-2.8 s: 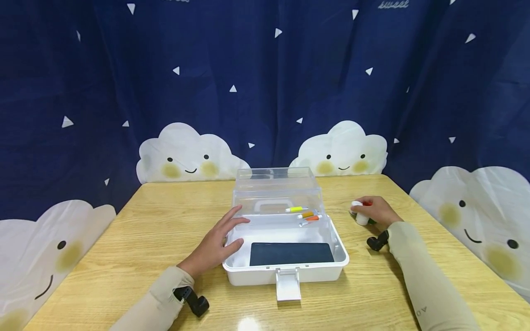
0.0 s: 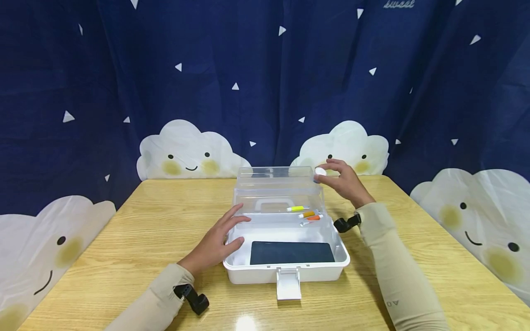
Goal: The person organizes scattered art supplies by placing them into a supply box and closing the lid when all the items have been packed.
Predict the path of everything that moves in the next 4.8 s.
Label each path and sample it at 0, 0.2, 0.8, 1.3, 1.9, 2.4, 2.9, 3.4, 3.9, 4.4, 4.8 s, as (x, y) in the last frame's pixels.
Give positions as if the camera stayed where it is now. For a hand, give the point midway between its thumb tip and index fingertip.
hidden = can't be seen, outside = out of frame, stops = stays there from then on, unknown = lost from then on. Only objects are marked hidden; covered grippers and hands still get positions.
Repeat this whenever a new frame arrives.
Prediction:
white paint jar: (320, 175) (318, 176) (315, 180) (314, 183) stops
right hand: (319, 173) (316, 175) (314, 180) (313, 182) (312, 182) (321, 179) (339, 179) (353, 187) (362, 195) (364, 202) (365, 208)

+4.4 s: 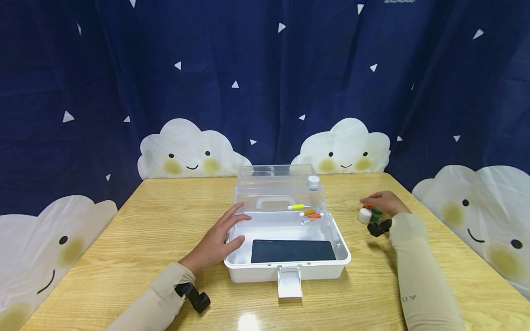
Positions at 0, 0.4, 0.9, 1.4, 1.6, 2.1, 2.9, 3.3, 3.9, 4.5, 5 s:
red paint jar: (369, 205) (368, 204) (368, 203) (363, 197) (360, 191) (352, 178) (325, 166) (314, 167) (302, 170) (299, 176) (299, 178)
right hand: (366, 200) (367, 206) (368, 206) (361, 194) (358, 189) (350, 178) (323, 167) (313, 166) (300, 169) (297, 176) (296, 178)

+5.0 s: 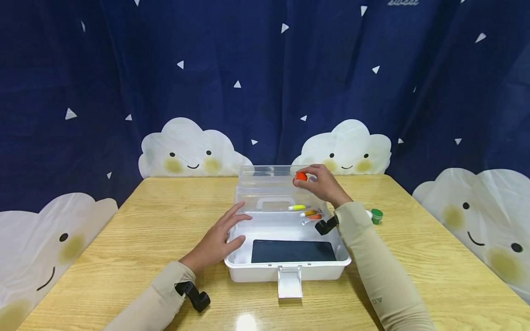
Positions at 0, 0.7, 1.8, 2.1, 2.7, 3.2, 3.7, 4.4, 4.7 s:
right hand: (297, 179) (298, 179) (303, 174) (312, 171) (335, 171) (348, 178) (354, 189) (360, 204) (360, 211)

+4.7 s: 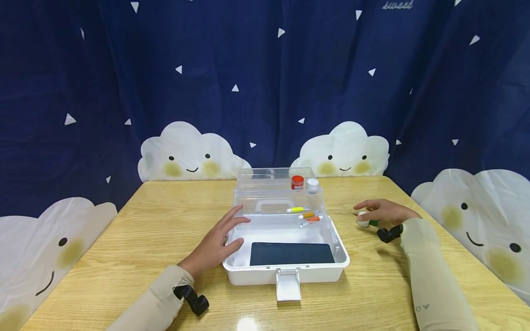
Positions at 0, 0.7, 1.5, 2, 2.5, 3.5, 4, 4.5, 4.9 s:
white paint jar: (363, 219) (363, 219) (362, 217) (359, 211) (356, 202) (342, 183) (326, 173) (302, 170) (289, 172)
right hand: (358, 213) (361, 220) (360, 218) (357, 212) (353, 203) (340, 181) (324, 172) (301, 170) (288, 176)

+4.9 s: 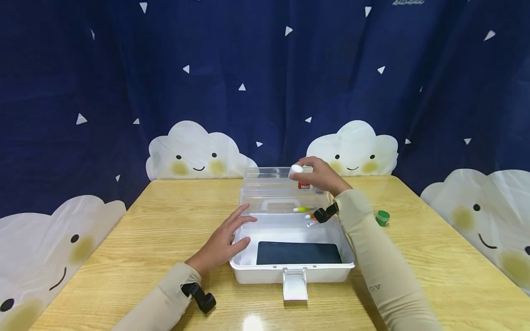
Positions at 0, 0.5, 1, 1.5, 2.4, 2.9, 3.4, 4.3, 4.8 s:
white paint jar: (296, 172) (292, 177) (289, 182) stops
right hand: (295, 175) (290, 181) (288, 185) (288, 185) (286, 185) (288, 180) (307, 176) (355, 178) (371, 188)

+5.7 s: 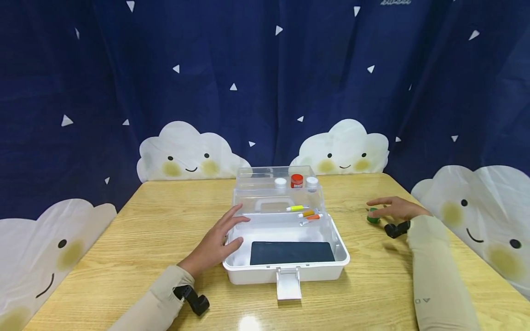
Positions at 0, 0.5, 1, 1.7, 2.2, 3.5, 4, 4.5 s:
green paint jar: (373, 216) (373, 215) (373, 214) (368, 205) (362, 195) (343, 182) (331, 175) (314, 168)
right hand: (371, 208) (371, 213) (370, 213) (365, 204) (359, 194) (341, 181) (330, 175) (312, 168)

